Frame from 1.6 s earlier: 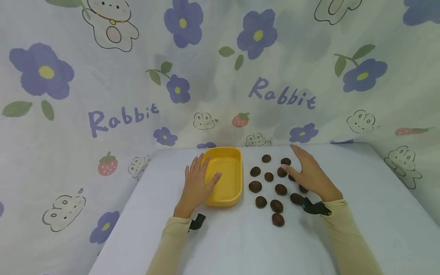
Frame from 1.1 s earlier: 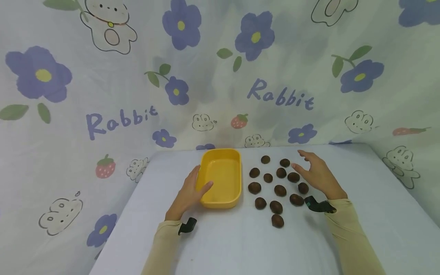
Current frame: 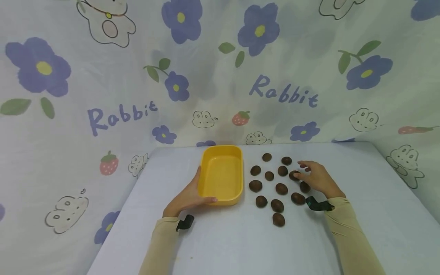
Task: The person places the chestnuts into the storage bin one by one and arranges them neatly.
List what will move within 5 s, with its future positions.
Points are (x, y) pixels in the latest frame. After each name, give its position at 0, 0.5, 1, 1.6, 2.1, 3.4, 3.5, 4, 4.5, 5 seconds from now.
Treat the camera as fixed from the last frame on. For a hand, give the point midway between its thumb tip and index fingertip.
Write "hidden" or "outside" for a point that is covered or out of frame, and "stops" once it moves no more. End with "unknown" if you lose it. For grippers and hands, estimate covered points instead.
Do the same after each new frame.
brown chestnut: (294, 176) (294, 175) (294, 175) (292, 172) (286, 168) (246, 164) (243, 165) (224, 168) (214, 176) (210, 184)
right hand: (290, 169) (288, 175) (289, 177) (288, 174) (282, 170) (242, 167) (239, 167) (219, 171) (208, 178) (203, 187)

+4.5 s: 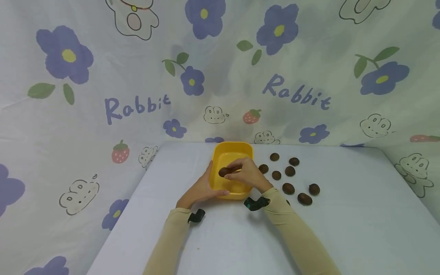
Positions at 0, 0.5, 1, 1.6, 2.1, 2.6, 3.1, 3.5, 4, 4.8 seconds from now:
brown chestnut: (224, 172) (219, 179) (219, 185) stops
right hand: (218, 174) (213, 182) (212, 188) (210, 190) (209, 190) (218, 175) (260, 156) (280, 152) (287, 157) (287, 166)

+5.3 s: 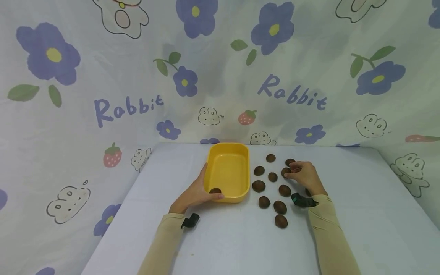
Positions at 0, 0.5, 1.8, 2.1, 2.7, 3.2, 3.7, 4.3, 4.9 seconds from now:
brown chestnut: (286, 173) (286, 173) (284, 169) (282, 168) (275, 165) (263, 165) (248, 166) (231, 168) (220, 173)
right hand: (281, 171) (280, 172) (277, 169) (276, 168) (269, 166) (258, 167) (244, 167) (225, 170) (214, 176)

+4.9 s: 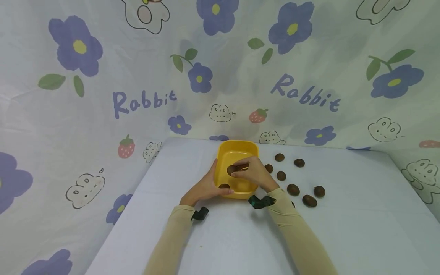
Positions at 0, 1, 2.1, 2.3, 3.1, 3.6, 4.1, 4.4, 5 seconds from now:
brown chestnut: (232, 170) (226, 176) stops
right hand: (224, 172) (218, 179) (216, 180) (217, 179) (252, 161) (273, 162) (278, 166) (277, 170) (275, 174)

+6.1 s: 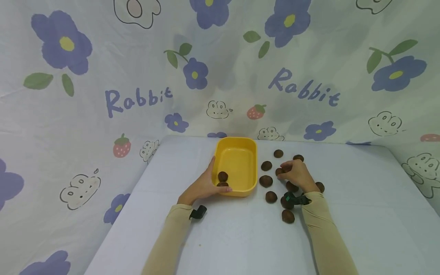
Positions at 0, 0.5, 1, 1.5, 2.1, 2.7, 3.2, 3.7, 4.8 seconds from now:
small brown chestnut: (280, 173) (279, 169) (277, 164) (275, 163) (273, 163) (262, 161) (246, 160) (236, 157) (224, 158)
right hand: (273, 173) (272, 171) (270, 166) (269, 165) (267, 164) (257, 163) (242, 161) (230, 158) (217, 159)

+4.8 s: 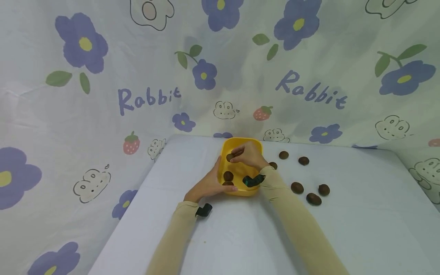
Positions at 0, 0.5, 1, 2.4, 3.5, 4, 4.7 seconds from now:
small brown chestnut: (230, 157) (229, 162) (229, 165) stops
right hand: (223, 158) (222, 163) (221, 166) (258, 150) (271, 163) (269, 165) (266, 167)

